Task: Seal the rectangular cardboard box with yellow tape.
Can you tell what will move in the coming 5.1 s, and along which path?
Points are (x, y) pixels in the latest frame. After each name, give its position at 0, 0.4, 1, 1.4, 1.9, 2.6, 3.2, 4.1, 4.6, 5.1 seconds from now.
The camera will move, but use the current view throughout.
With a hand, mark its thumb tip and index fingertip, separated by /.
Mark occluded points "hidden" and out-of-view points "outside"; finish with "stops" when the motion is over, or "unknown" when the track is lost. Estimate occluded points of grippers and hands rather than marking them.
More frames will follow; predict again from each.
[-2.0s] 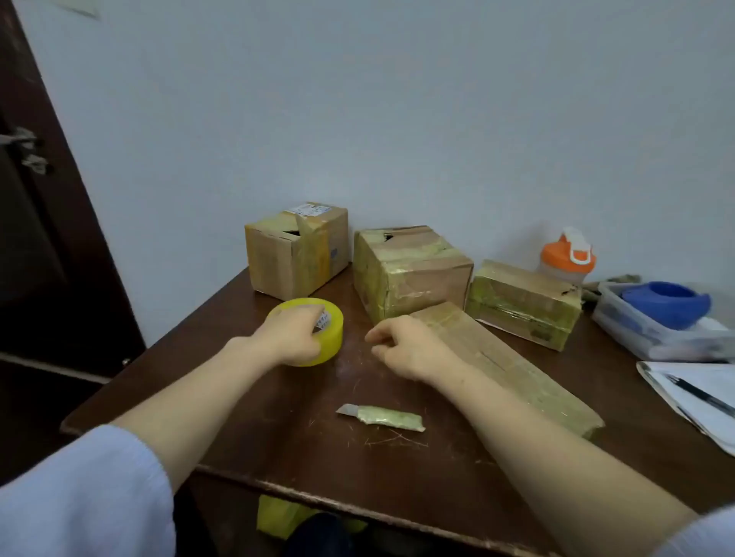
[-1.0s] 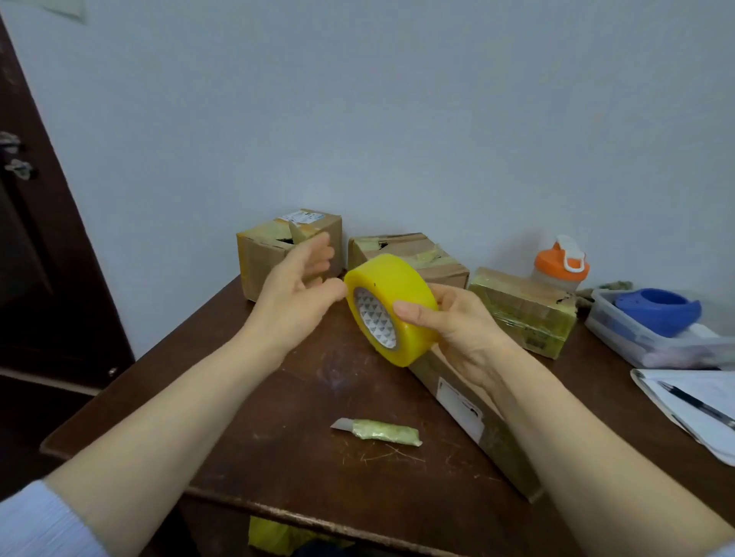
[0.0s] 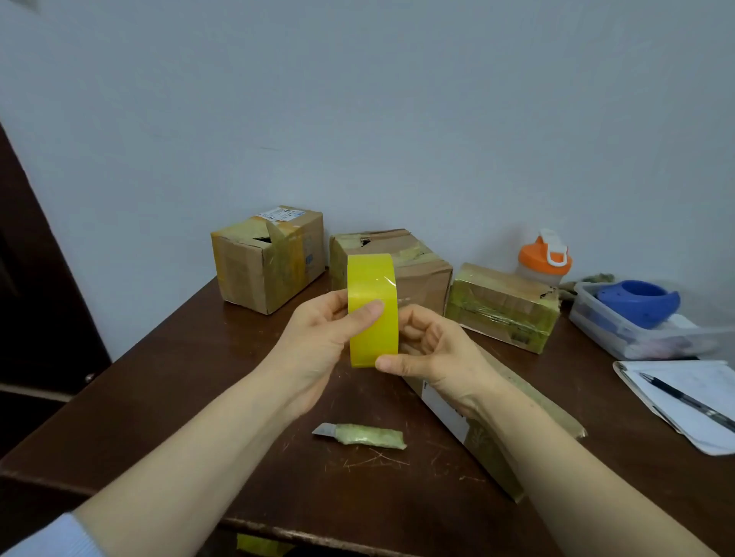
yellow tape roll: (372, 310) (286, 346) (278, 360) stops
long rectangular cardboard box: (482, 413) (480, 401) (488, 390) (489, 390) (488, 376) (485, 365) (482, 366) (483, 367) (477, 371) (460, 379)
left hand: (381, 309)/(385, 298) (313, 370)/(300, 344) (419, 409)/(427, 339) (417, 389)/(431, 352) (430, 350)/(437, 339) (417, 315)/(423, 329) (413, 313)/(413, 327) (420, 319)/(410, 333) (413, 317)/(411, 333) (387, 366)/(369, 321)
right hand: (375, 368)/(378, 332) (415, 398)/(443, 334) (461, 408)/(443, 350) (457, 406)/(441, 355) (462, 346)/(451, 339) (405, 341)/(434, 335) (400, 338)/(433, 337) (438, 320)/(439, 331) (542, 333)/(553, 324) (553, 381)/(555, 368)

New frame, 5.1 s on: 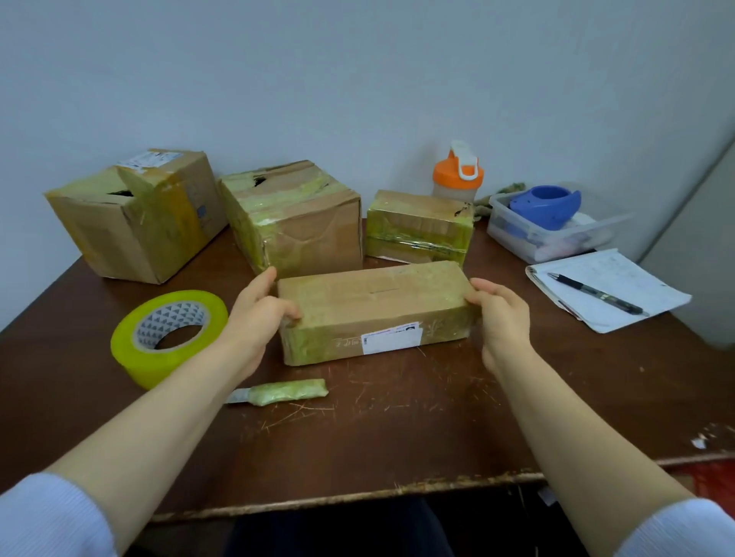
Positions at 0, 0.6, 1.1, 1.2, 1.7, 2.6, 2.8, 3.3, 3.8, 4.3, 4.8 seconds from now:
long rectangular cardboard box: (377, 312) (374, 303) (381, 298) (389, 306) (396, 319) (407, 319) (406, 308) (389, 298) (381, 301) stops
left hand: (297, 315)/(273, 270) (294, 302)/(278, 260) (299, 327)/(263, 261) (306, 342)/(296, 281) (275, 324)/(282, 293) (343, 330)/(330, 285) (340, 276)/(335, 300) (334, 295)/(322, 287) (310, 282)/(308, 276) (355, 329)/(300, 269) (365, 322)/(299, 265)
right hand: (466, 296)/(468, 282) (467, 290)/(468, 267) (475, 309)/(480, 283) (487, 305)/(484, 287) (423, 300)/(417, 275) (365, 354)/(363, 298) (369, 341)/(362, 269) (362, 283)/(353, 252) (363, 331)/(345, 307) (366, 324)/(344, 303) (369, 325)/(346, 304)

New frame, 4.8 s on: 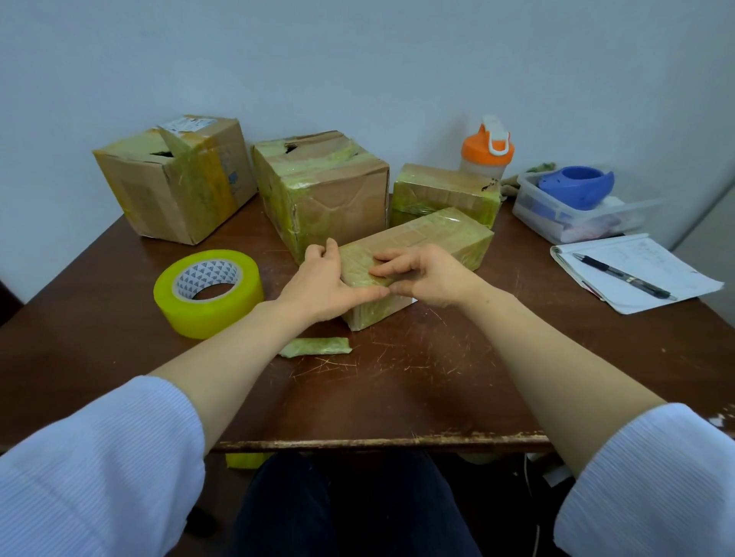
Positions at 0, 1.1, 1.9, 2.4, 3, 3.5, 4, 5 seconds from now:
yellow tape roll: (209, 292) (220, 269) (385, 304) (415, 297) (454, 323) (433, 321) (431, 316) (437, 328)
tape-wrapped utility blade: (310, 346) (269, 299) (287, 296) stops
left hand: (391, 286)/(328, 230) (240, 302)/(223, 274) (361, 267)/(361, 240) (384, 197)/(371, 221) (350, 219)/(353, 236) (340, 225)/(345, 240) (335, 236)/(339, 246) (359, 256)/(356, 236)
right hand: (394, 290)/(372, 270) (279, 281)/(289, 270) (356, 280)/(354, 274) (408, 277)/(394, 256) (447, 288)/(428, 291) (422, 275)/(408, 287) (409, 269)/(410, 283) (409, 277)/(415, 301)

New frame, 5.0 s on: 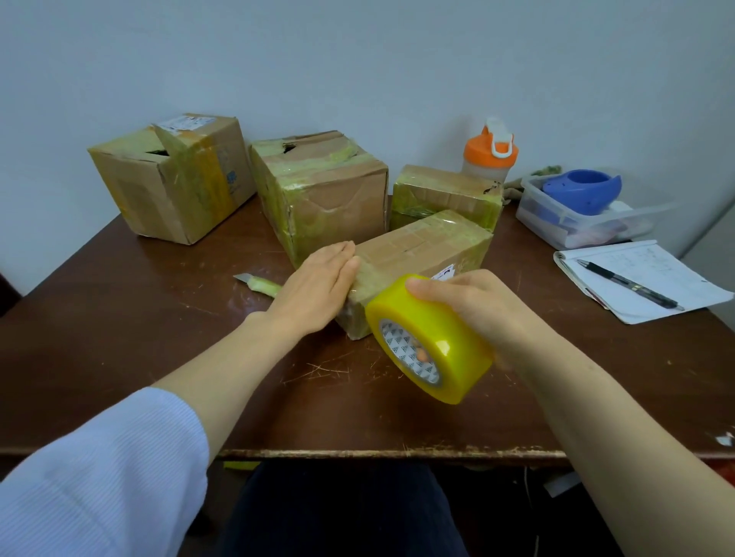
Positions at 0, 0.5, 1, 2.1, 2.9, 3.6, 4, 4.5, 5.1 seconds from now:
yellow tape roll: (430, 339) (446, 355) (442, 341) (437, 388) (426, 383) (419, 370) (419, 370) (418, 370) (428, 314)
long rectangular cardboard box: (411, 266) (412, 269) (416, 268) (408, 283) (427, 281) (424, 274) (425, 274) (426, 275) (413, 289)
left hand: (354, 260)/(352, 239) (391, 290)/(354, 239) (392, 289)/(355, 254) (359, 244)/(352, 269) (386, 228)/(363, 259) (407, 243)/(371, 268) (392, 238)/(356, 277) (398, 256)/(384, 227) (360, 242)/(376, 272)
right hand: (402, 284)/(409, 309) (402, 290)/(413, 303) (428, 301)/(424, 310) (391, 302)/(381, 316) (377, 308)/(371, 317) (369, 293)/(364, 300) (369, 294)/(365, 302) (367, 293)/(364, 300) (403, 251)/(382, 230)

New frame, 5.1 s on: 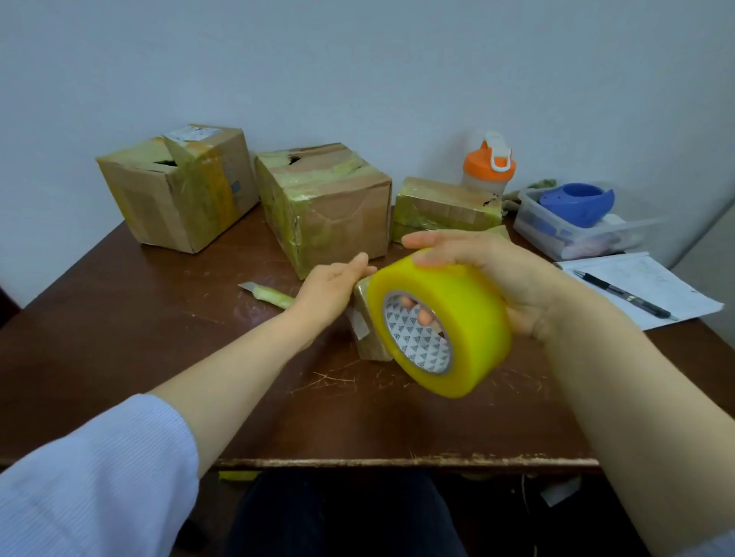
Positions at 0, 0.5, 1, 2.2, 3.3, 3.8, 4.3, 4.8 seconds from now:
yellow tape roll: (439, 325) (395, 265) (441, 340) (442, 372) (442, 370) (453, 326) (404, 265) (439, 334)
long rectangular cardboard box: (425, 301) (425, 307) (397, 299) (437, 289) (443, 282) (413, 282) (388, 302) (404, 279)
left hand: (367, 254)/(382, 282) (364, 275)/(374, 278) (364, 265)/(362, 288) (394, 252)/(365, 273) (411, 282)/(394, 248) (407, 283)/(387, 302) (361, 257)/(364, 258) (373, 251)/(360, 273)
right hand: (416, 265)/(393, 243) (378, 197)/(365, 215) (399, 261)/(386, 274) (404, 305)/(394, 312) (403, 304)/(391, 311) (425, 283)/(400, 249) (367, 188)/(357, 193) (395, 259)/(382, 274)

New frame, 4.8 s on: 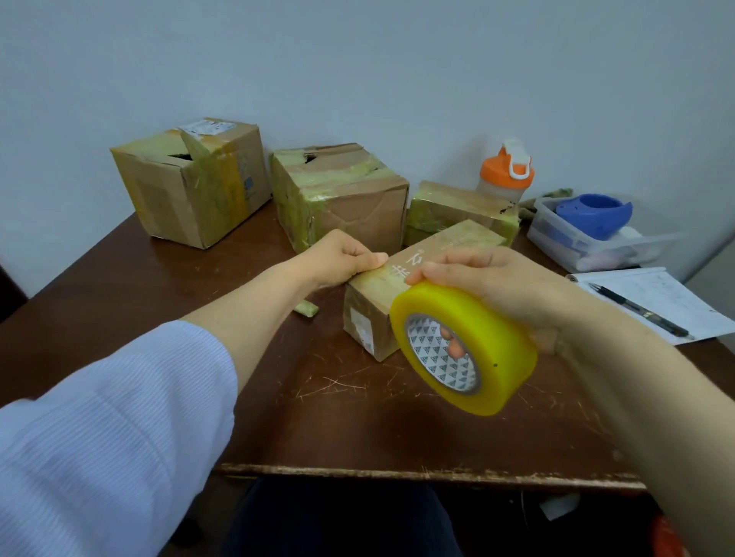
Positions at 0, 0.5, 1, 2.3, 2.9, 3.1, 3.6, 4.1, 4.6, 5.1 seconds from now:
yellow tape roll: (462, 347) (455, 359) (452, 364) (484, 327) (421, 268) (421, 269) (439, 282) (465, 309) (463, 333) (469, 398)
long rectangular cardboard box: (419, 285) (423, 281) (424, 281) (421, 343) (452, 332) (455, 332) (484, 350) (485, 358) (482, 311) (481, 304)
left hand: (389, 256)/(374, 277) (408, 248)/(382, 275) (394, 243)/(391, 284) (424, 293)/(429, 304) (373, 286)/(392, 284) (376, 295)/(392, 288) (392, 289)/(405, 292) (392, 337)/(397, 285) (410, 344)/(390, 247) (402, 347)/(409, 263)
right hand: (418, 267)/(404, 282) (419, 293)/(407, 300) (420, 300)/(407, 305) (466, 272)/(430, 224) (406, 186)/(401, 198) (402, 203)/(401, 195) (413, 202)/(413, 206) (441, 220)/(436, 227) (430, 247)/(426, 254) (431, 316)/(426, 322)

